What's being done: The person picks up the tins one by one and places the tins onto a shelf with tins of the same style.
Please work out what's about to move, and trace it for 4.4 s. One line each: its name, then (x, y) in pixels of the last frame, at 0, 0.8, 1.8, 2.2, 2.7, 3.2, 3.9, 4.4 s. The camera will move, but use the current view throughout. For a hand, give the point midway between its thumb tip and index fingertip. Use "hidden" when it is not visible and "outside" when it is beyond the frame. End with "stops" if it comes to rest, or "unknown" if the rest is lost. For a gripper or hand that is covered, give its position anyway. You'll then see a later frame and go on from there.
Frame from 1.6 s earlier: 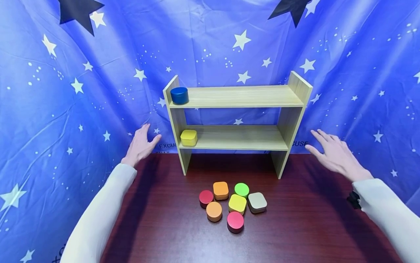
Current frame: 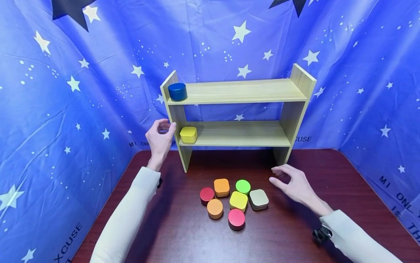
large red round tin: (236, 219) (236, 219) (236, 220) (236, 220) (233, 214) (230, 192) (225, 152) (217, 131)
right hand: (275, 176) (249, 217) (236, 222) (235, 222) (232, 215) (230, 192) (223, 152) (216, 130)

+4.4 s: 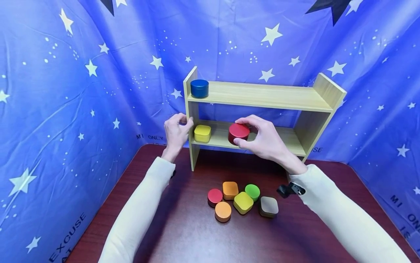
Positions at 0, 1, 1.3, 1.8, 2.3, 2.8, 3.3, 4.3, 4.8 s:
large red round tin: (238, 134) (227, 96) (225, 94) (223, 91) stops
right hand: (238, 132) (227, 94) (225, 90) (222, 87) (224, 87) (234, 92) (248, 108) (263, 158) (266, 170)

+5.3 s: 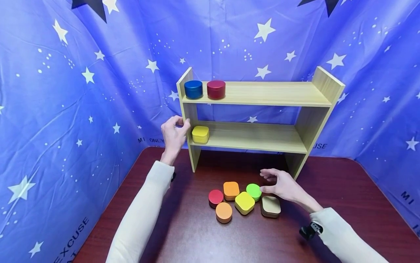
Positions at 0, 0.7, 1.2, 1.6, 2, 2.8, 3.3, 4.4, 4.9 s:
green round tin: (253, 192) (253, 192) (254, 192) (254, 192) (255, 189) (257, 178) (256, 171) (251, 129) (248, 109)
right hand: (263, 182) (260, 190) (257, 194) (256, 195) (258, 191) (260, 180) (257, 173) (252, 129) (249, 106)

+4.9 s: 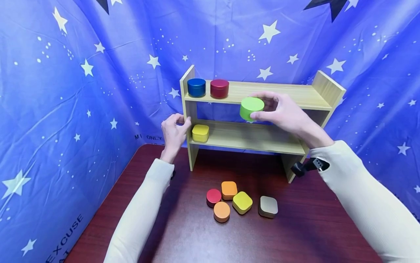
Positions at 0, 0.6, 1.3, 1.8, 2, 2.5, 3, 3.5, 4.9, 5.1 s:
green round tin: (252, 109) (248, 94) (245, 90) stops
right hand: (253, 106) (248, 90) (246, 87) (246, 88) (248, 88) (258, 91) (266, 104) (256, 131) (229, 201) (228, 204)

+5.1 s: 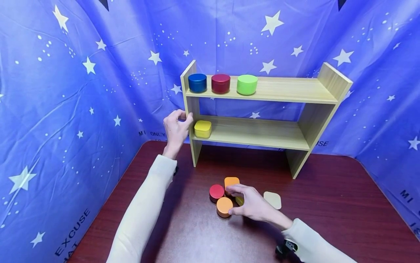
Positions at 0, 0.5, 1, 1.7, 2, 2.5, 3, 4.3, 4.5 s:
orange round tin: (224, 207) (224, 207) (224, 208) (222, 211) (222, 212) (223, 209) (232, 194) (259, 150) (261, 145)
right hand: (230, 201) (228, 207) (226, 209) (224, 212) (223, 213) (224, 210) (234, 195) (262, 149) (263, 144)

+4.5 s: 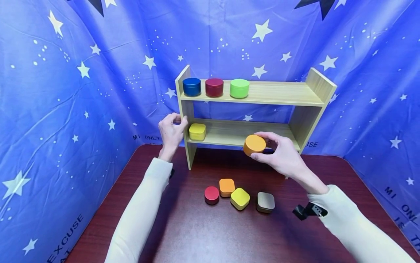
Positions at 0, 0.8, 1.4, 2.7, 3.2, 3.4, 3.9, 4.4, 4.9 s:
orange round tin: (254, 145) (265, 114) (270, 92) (266, 89) stops
right hand: (256, 145) (266, 113) (271, 91) (268, 87) (273, 87) (276, 88) (281, 93) (276, 108) (254, 130)

